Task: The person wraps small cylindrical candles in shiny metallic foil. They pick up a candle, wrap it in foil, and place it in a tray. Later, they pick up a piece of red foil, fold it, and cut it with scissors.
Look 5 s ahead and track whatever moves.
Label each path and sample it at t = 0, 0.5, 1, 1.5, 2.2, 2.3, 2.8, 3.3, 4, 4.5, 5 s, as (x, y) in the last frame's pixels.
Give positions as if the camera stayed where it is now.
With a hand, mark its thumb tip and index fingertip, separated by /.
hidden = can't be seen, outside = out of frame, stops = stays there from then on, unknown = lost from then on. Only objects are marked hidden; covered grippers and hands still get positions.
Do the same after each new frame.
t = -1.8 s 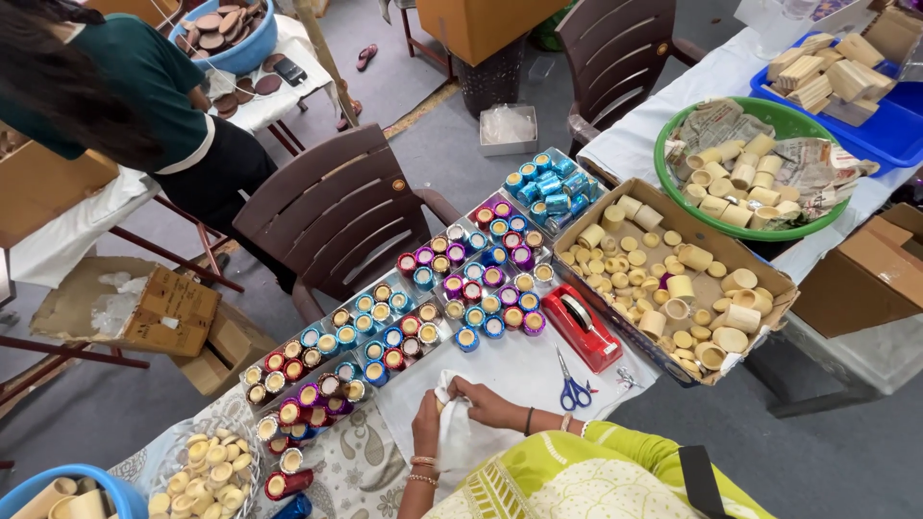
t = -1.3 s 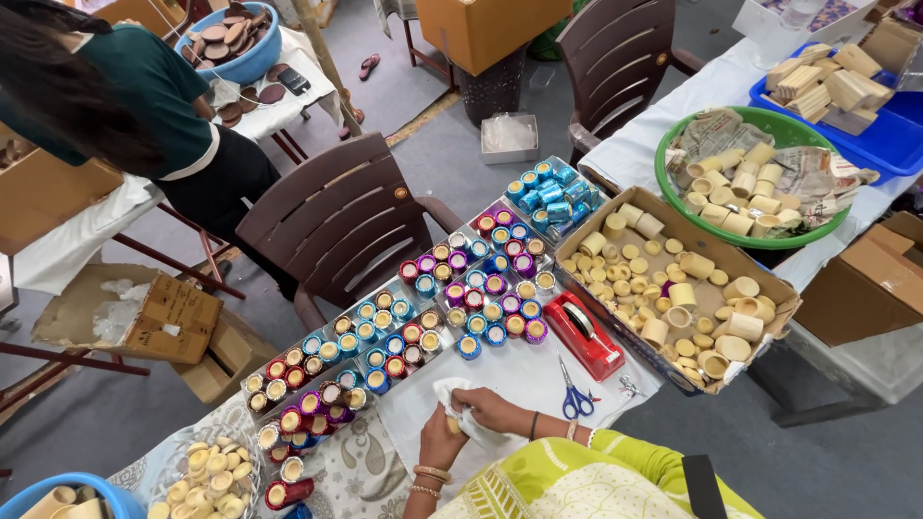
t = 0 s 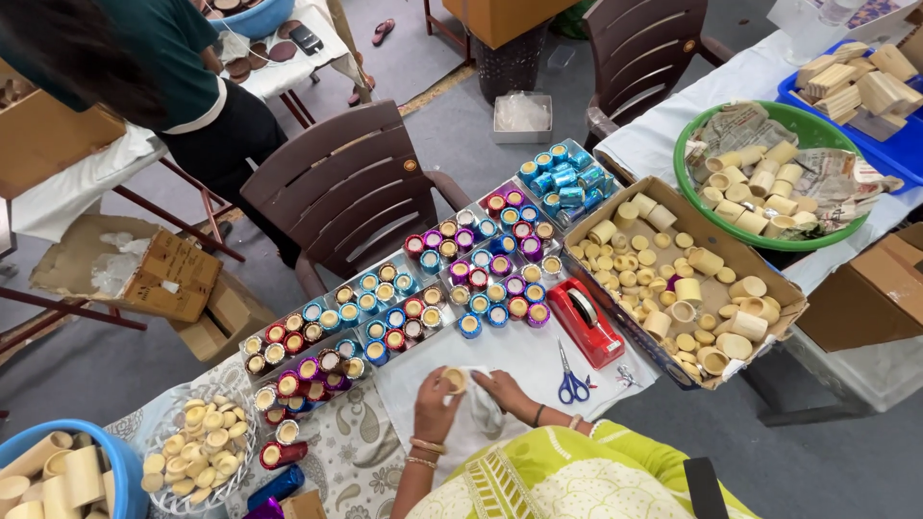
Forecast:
small wooden cylindrical candle cup: (453, 382) (403, 377) (408, 354) stops
white wiping cloth: (485, 404) (543, 352) (552, 329) stops
left hand: (465, 393)/(457, 381) (412, 382)/(400, 378) (416, 433)/(403, 409) (399, 430)/(397, 416) (310, 502)/(307, 499) (290, 512)/(287, 508) outside outside outside outside outside
right hand: (474, 371)/(482, 396) (556, 365)/(547, 348) (558, 388)/(549, 360) (512, 392)/(502, 372) (510, 365)/(501, 347) (510, 364)/(501, 346) (512, 360)/(503, 344) (518, 354)/(512, 338) (518, 348)/(509, 334) (547, 364)/(537, 348) unknown

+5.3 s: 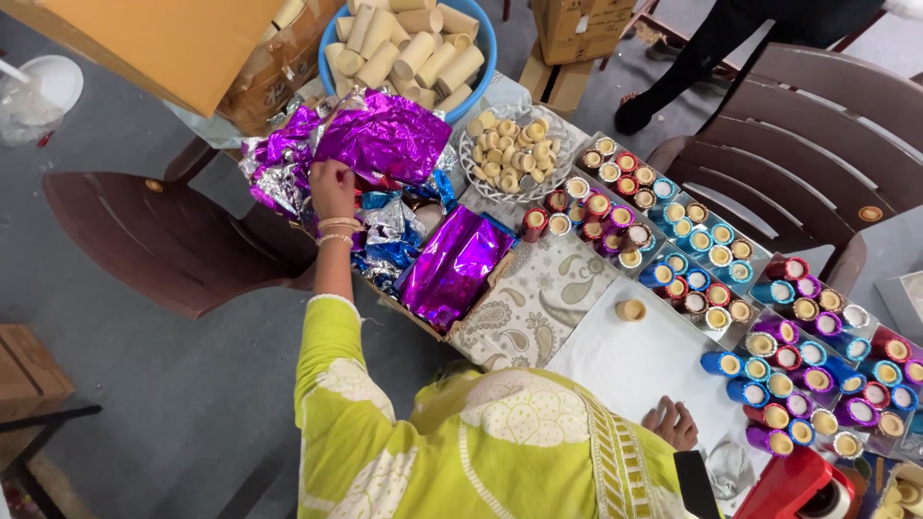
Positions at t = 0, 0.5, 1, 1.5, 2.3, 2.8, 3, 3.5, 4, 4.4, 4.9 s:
red foil sheet: (368, 183) (359, 168) (459, 198) (612, 345) (691, 381) (728, 396) (701, 382) (690, 379) (705, 373) (691, 374) (677, 382)
left hand: (352, 172)/(345, 172) (336, 134)/(332, 137) (451, 168)/(446, 164) (594, 271)/(595, 265) (664, 352)/(673, 319) (716, 397)/(714, 382) (682, 373)/(662, 371) (642, 356)/(637, 347) (649, 344)/(667, 339) (634, 327)/(651, 324) (617, 356)/(649, 343)

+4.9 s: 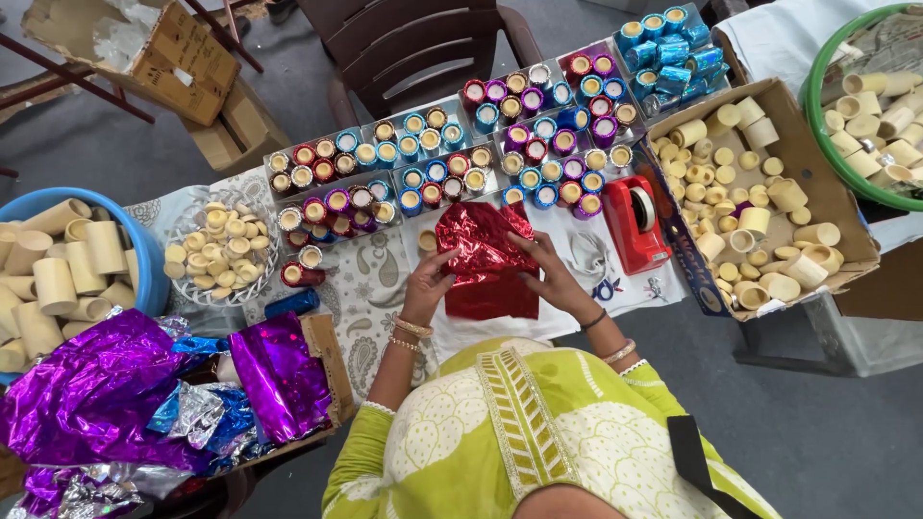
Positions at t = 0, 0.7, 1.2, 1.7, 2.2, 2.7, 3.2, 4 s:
red foil sheet: (487, 259) (484, 260) (474, 239) (472, 237) (470, 238) (471, 267) (479, 270) (475, 264)
left hand: (456, 280)/(457, 250) (446, 285)/(432, 236) (441, 276)/(424, 240) (437, 270)/(435, 251) (434, 273)/(432, 262) (428, 264)/(429, 263) (436, 266)/(428, 243) (451, 271)/(424, 235)
right hand: (523, 278)/(511, 235) (522, 261)/(513, 243) (521, 261)/(515, 246) (519, 263)/(514, 245) (514, 271)/(508, 254) (501, 277)/(500, 257) (504, 242)/(497, 242) (500, 252)/(501, 242)

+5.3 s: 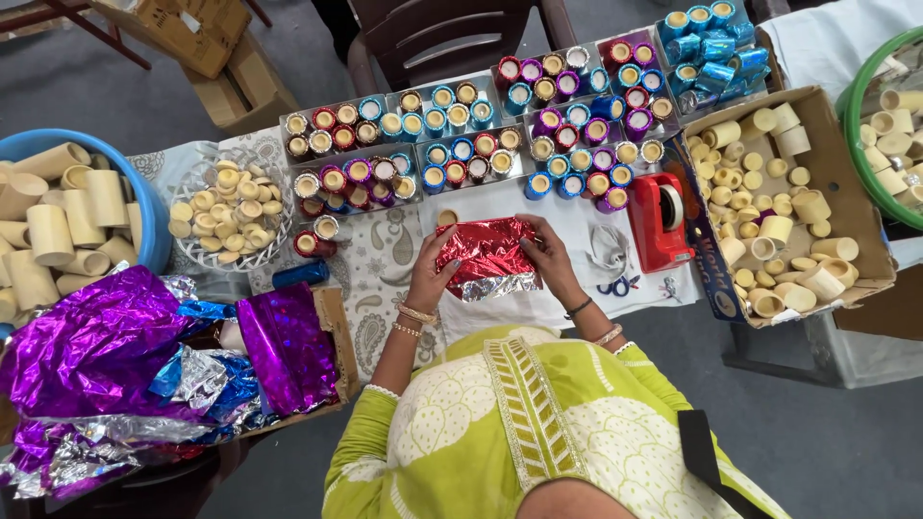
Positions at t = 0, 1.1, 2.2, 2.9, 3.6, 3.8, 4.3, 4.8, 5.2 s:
red foil sheet: (489, 257) (490, 272) (494, 267) (491, 280) stops
left hand: (460, 261)/(454, 225) (463, 285)/(458, 237) (461, 268)/(456, 234) (461, 286)/(454, 264) (461, 294)/(453, 275) (470, 292)/(482, 276) (465, 289)/(481, 263) stops
right hand: (520, 242)/(520, 215) (482, 246)/(486, 244) (493, 241)/(494, 235) (503, 260)/(502, 244) (497, 294)/(490, 266) (499, 294)/(491, 266) (497, 297)/(490, 266) stops

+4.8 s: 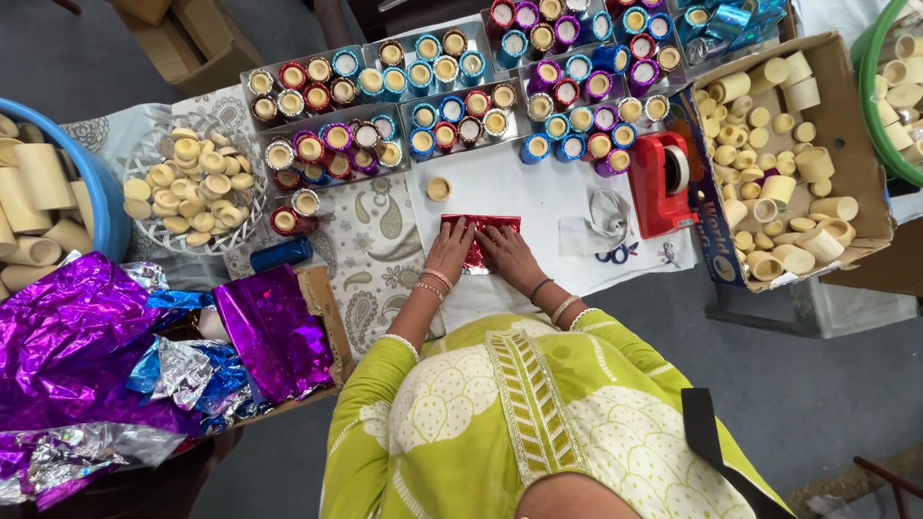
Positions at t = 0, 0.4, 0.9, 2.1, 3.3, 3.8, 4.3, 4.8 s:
red foil sheet: (479, 242) (477, 241) (480, 245) (492, 240) (490, 256) (499, 252) (484, 227) (493, 217)
blue-handled scissors: (611, 254) (611, 254) (611, 254) (611, 254) (611, 254) (611, 254) (603, 249) (585, 264)
left hand: (455, 249)/(470, 223) (456, 250)/(473, 223) (461, 258)/(474, 223) (466, 212)/(467, 207) (481, 242)/(481, 217) (482, 234)/(493, 231) (475, 229)/(485, 221) (495, 224)/(498, 216)
right hand: (487, 262)/(477, 229) (487, 264)/(478, 232) (490, 255)/(489, 220) (510, 258)/(521, 214) (510, 233)/(511, 229) (515, 242)/(516, 236) (591, 250)/(607, 236) (581, 274)/(584, 245)

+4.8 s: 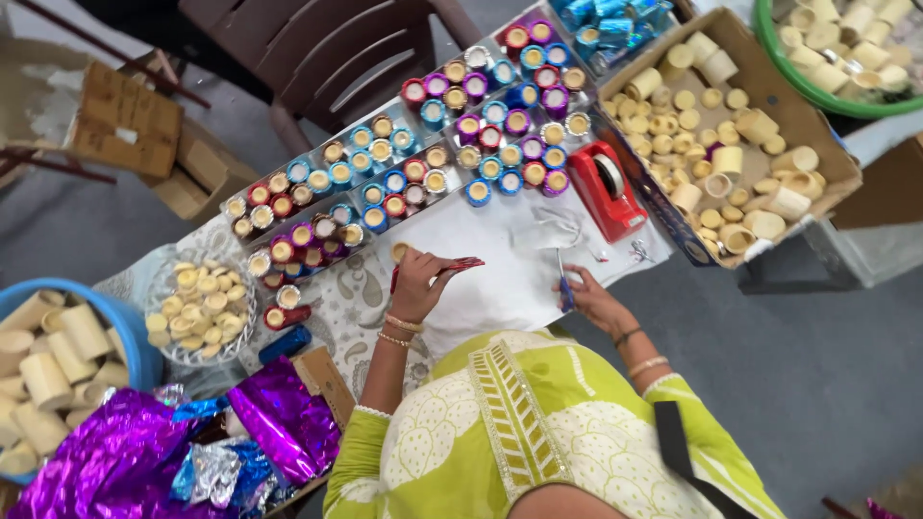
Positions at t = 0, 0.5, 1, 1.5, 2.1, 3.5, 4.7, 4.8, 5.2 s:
red foil sheet: (450, 267) (443, 273) (444, 281) (438, 281) (447, 273) (453, 282) (464, 276) stops
blue-handled scissors: (564, 284) (538, 292) (526, 302) (521, 302) (517, 302) (521, 300) (519, 300) stops
left hand: (454, 272)/(454, 264) (438, 280)/(442, 267) (438, 288)/(442, 277) (449, 290)/(448, 282) (454, 293)/(453, 284) (462, 297)/(463, 263) (457, 294)/(457, 253) (458, 294)/(460, 253) (465, 294)/(470, 257)
right hand: (565, 295)/(562, 267) (557, 312)/(531, 293) (549, 320)/(518, 307) (539, 326)/(518, 305) (539, 329)/(516, 308) (540, 328)/(523, 307) (537, 330)/(513, 306) stops

